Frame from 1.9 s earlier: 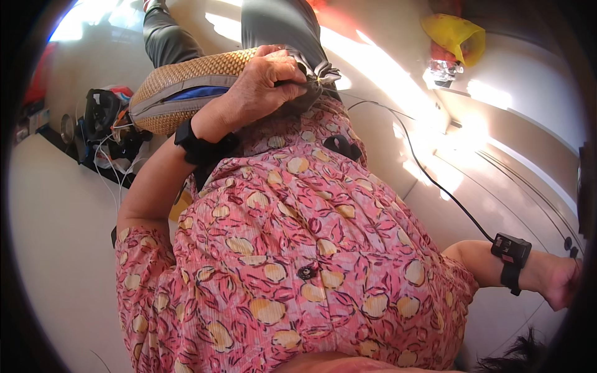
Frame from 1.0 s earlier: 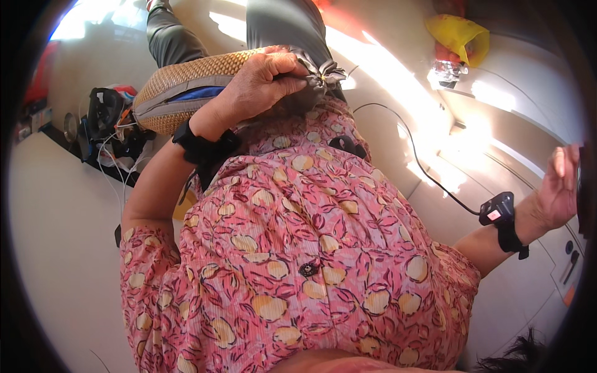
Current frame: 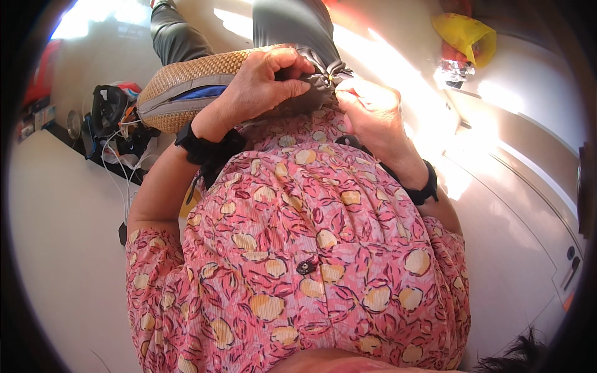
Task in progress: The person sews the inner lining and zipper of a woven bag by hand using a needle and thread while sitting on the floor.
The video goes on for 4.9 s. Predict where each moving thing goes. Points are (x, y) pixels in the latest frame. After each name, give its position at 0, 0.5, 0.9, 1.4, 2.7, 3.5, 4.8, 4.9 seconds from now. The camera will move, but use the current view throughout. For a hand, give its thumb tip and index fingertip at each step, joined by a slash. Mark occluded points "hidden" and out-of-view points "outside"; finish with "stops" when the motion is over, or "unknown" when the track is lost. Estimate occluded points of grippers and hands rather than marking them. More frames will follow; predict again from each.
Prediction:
woven tan bag with grey zipper and gathered fabric end: (232, 89) (210, 89) (202, 86) (202, 91) (217, 87) stops
sewing needle with thread: (333, 88) hidden hidden hidden (304, 60) (301, 56) (301, 60) (302, 61)
left hand: (304, 87)/(306, 71) (284, 98)/(289, 87) (263, 102)/(269, 87) (258, 96)/(261, 84) (280, 100)/(285, 95) (279, 87)/(281, 83) (296, 93)/(306, 77) (296, 92)/(301, 81)
right hand: (343, 96)/(341, 96) (331, 90)/(329, 75) (328, 85)/(319, 69) (334, 73)/(328, 64) (325, 85)/(319, 82) (319, 79)/(309, 72) (320, 77)/(323, 75) (319, 77)/(322, 76)

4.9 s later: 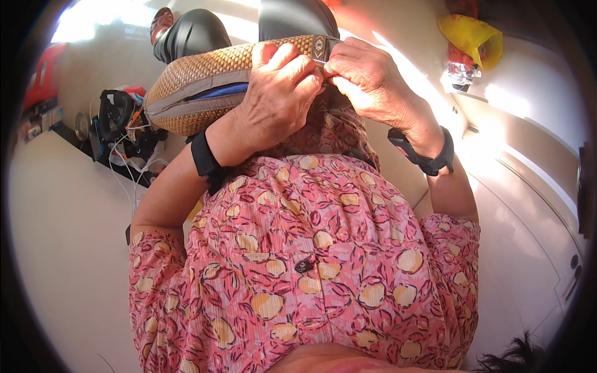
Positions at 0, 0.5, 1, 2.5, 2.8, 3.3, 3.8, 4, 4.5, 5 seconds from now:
sewing needle with thread: (319, 61) (321, 65) hidden (334, 64) (336, 65) (342, 83) (342, 88) (405, 95) hidden hidden
left hand: (314, 90)/(319, 80) (306, 98)/(312, 86) (312, 96)/(317, 84) (311, 95)/(317, 86) (324, 94)/(328, 86) (322, 91)/(325, 86) (318, 96)/(324, 87) (317, 96)/(324, 88) (311, 89)/(323, 85) (300, 90)/(312, 84)
right hand: (336, 76)/(338, 75) (341, 90)/(335, 75) (337, 89)/(338, 89) (350, 89)/(349, 82) (349, 88)/(350, 83) (370, 84)/(367, 73) (358, 95)/(359, 86) (412, 94)/(410, 81) (570, 217)/(575, 205) (563, 206)/(566, 188)

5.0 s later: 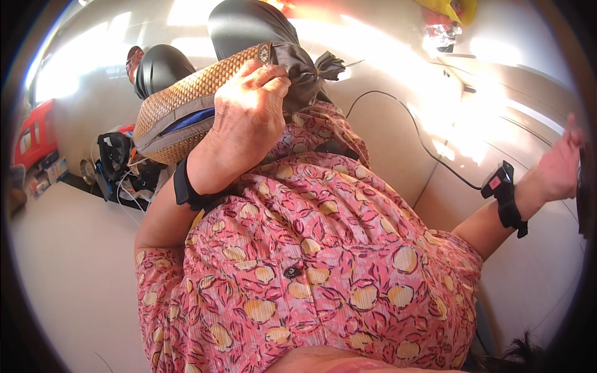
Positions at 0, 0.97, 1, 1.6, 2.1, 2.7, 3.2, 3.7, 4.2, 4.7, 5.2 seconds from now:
sewing needle with thread: hidden (295, 79) (295, 78) (295, 57) (299, 58) (339, 64) (332, 74) (325, 84) (320, 85) (317, 93) (316, 87)
left hand: (276, 93)/(286, 85) (277, 87)/(280, 82) (277, 88)/(280, 83) (284, 93)/(287, 88) (288, 89)/(290, 84) (296, 87)/(299, 82) (292, 87)/(292, 83) (283, 113)/(289, 98) (277, 109)/(285, 99) (275, 105)/(281, 98) (281, 99)/(282, 97)

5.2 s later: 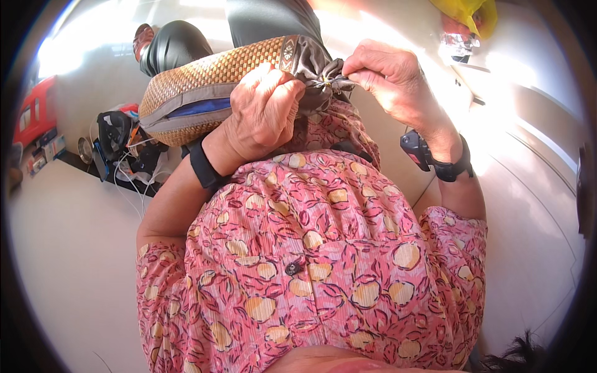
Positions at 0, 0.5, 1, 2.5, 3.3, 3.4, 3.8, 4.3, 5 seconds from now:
sewing needle with thread: (335, 78) (336, 75) (354, 70) (360, 76) (335, 74) (335, 73) (335, 72) (335, 74) (333, 78)
right hand: (354, 77)/(349, 72) (353, 71)/(347, 70) (362, 63)/(356, 63) (377, 70)/(373, 70) (354, 66)/(344, 63) (354, 67)/(347, 64) (351, 64)/(346, 64) (352, 67)/(346, 65) (343, 75)/(335, 73)

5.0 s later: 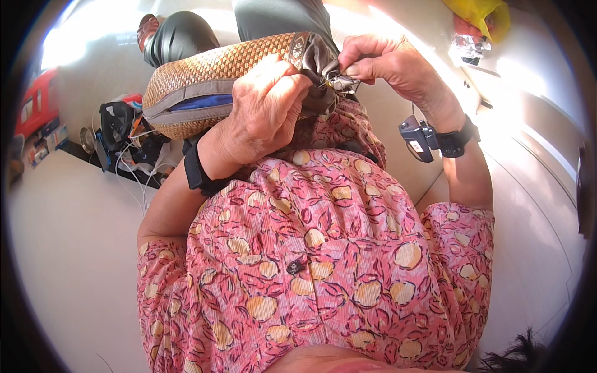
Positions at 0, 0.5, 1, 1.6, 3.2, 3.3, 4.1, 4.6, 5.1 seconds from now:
sewing needle with thread: (340, 76) (340, 76) (343, 73) (343, 73) (324, 71) (326, 69) (343, 59) (325, 60) (417, 139)
left hand: (306, 86)/(309, 81) (304, 87)/(310, 81) (302, 89)/(307, 83) (303, 89)/(307, 81) (319, 75)/(317, 74) (318, 73)/(319, 70) (320, 58)/(318, 55) (318, 62)/(317, 59) (321, 76)/(318, 72)
right hand: (350, 73)/(342, 70) (351, 77)/(341, 73) (357, 71)/(349, 69) (354, 71)/(346, 69) (335, 90)/(331, 78) (336, 89)/(332, 78) (352, 62)/(353, 54) (330, 66)/(329, 61) (428, 146)/(409, 139)

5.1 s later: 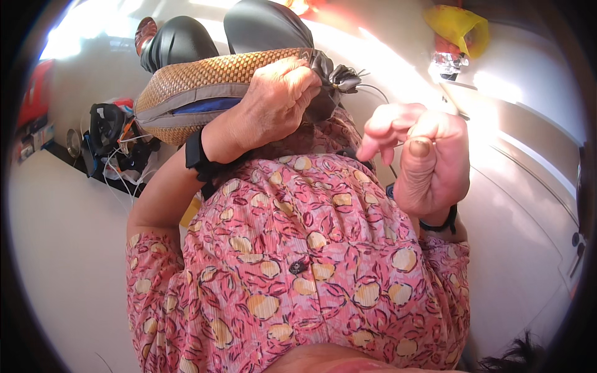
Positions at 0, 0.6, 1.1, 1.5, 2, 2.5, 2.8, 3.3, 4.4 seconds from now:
sewing needle with thread: (405, 142) hidden hidden hidden (345, 115) (334, 105) (333, 104) (332, 104) (327, 93)
left hand: (316, 89)/(313, 85) (306, 96)/(310, 90) (298, 97)/(303, 91) (300, 96)/(305, 91) (303, 94)/(306, 89) stops
right hand: (415, 146)/(397, 143) (552, 262)/(551, 276) (569, 221)/(569, 221) (577, 226)/(579, 222) (365, 127)/(354, 117) (342, 118)/(336, 110) (341, 116)/(334, 106) (341, 117)/(335, 109) (336, 119)/(332, 106)

